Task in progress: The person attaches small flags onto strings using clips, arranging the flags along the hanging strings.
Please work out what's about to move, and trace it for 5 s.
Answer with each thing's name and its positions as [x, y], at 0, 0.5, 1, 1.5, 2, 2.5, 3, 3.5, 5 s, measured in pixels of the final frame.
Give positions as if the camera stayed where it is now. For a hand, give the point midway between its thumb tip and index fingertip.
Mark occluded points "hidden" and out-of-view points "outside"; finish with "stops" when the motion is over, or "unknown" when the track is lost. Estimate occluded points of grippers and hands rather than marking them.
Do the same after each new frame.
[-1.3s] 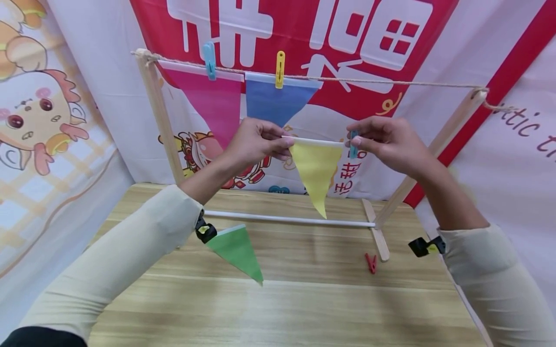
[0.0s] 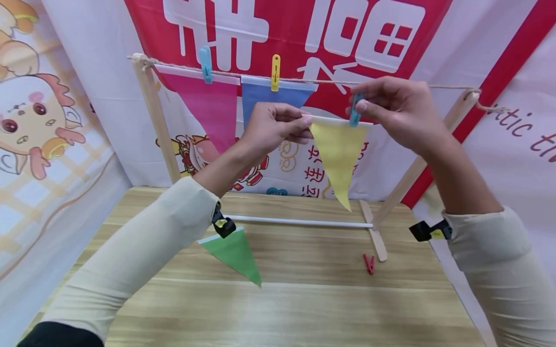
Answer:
yellow triangular flag: [340, 149] [351, 138] [358, 129] [359, 121] [361, 117] [357, 119] stops
light blue clothespin: [356, 110] [360, 89] [368, 67] [360, 71] [356, 80] stops
left hand: [307, 117] [316, 104] [323, 96] [322, 88] [324, 85] [322, 88] [320, 94] [312, 100] [289, 119]
right hand: [349, 100] [353, 75] [363, 49] [354, 48] [347, 60] [346, 67] [348, 69] [356, 66] [365, 94]

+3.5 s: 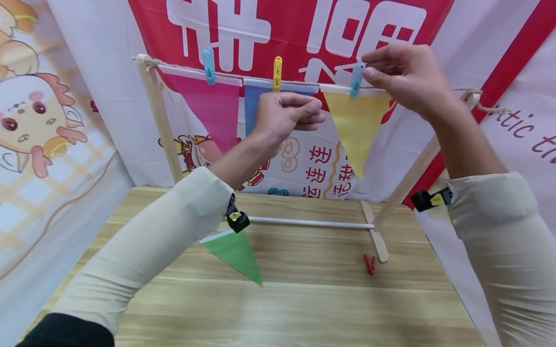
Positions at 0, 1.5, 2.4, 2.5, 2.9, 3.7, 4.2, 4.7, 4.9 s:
left hand: [314, 101] [291, 119] [276, 133] [275, 135] [272, 143] [252, 160] [247, 170] [244, 176] [243, 178]
right hand: [357, 68] [367, 95] [361, 116] [361, 118] [359, 126] [358, 147] [358, 164] [356, 188] [353, 200]

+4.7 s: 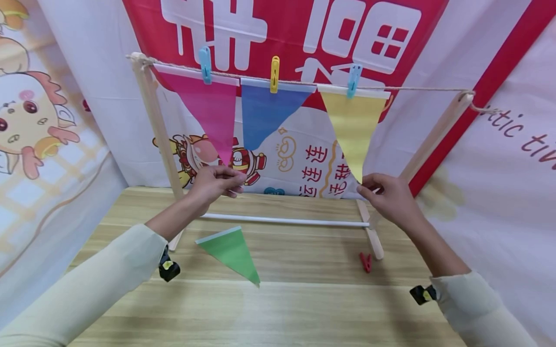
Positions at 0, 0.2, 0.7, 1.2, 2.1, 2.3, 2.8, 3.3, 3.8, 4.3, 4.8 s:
left hand: [240, 176] [239, 178] [237, 185] [234, 191] [228, 199] [227, 202] [223, 214] [216, 224] [211, 234] [209, 234] [213, 229]
right hand: [353, 187] [349, 199] [350, 219] [348, 234] [354, 248] [356, 249] [357, 253] [357, 255] [355, 258] [350, 255] [343, 252]

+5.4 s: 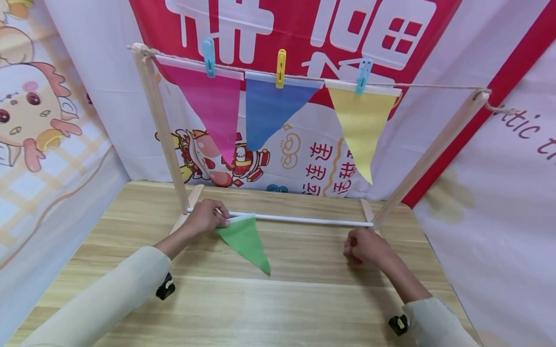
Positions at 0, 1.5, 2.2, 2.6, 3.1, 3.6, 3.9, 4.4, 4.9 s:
green triangular flag: [247, 240] [272, 227] [284, 221] [293, 223] [311, 214] [334, 212] [342, 211] [356, 208] [359, 199]
red clothespin: [357, 258] [359, 233] [366, 213] [372, 200] [379, 185] [383, 176] [385, 171] [391, 163] [399, 151]
left hand: [225, 220] [246, 209] [261, 200] [270, 198] [286, 191] [306, 186] [314, 185] [326, 181] [329, 170]
right hand: [343, 250] [347, 225] [354, 203] [359, 193] [366, 175] [369, 167] [371, 161] [377, 151] [386, 137]

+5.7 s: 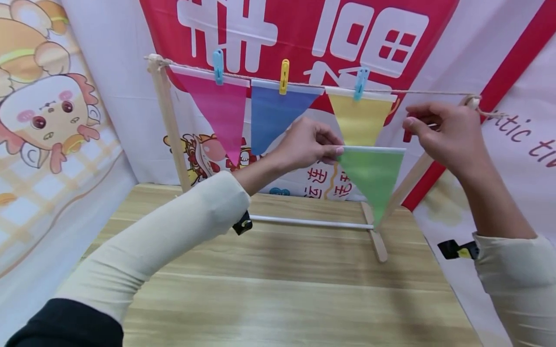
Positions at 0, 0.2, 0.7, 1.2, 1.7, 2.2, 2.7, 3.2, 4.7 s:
green triangular flag: [373, 174] [379, 173] [380, 169] [394, 154] [409, 144] [418, 136] [429, 130] stops
red clothespin: [408, 132] [410, 127] [419, 114] [423, 98] [432, 81] [439, 75] [443, 74] [443, 79] [432, 88]
left hand: [340, 150] [344, 147] [349, 141] [359, 129] [373, 115] [387, 108] [397, 100] [395, 100] [398, 94]
right hand: [399, 114] [400, 107] [413, 92] [420, 76] [432, 59] [438, 53] [442, 53] [446, 56] [434, 64]

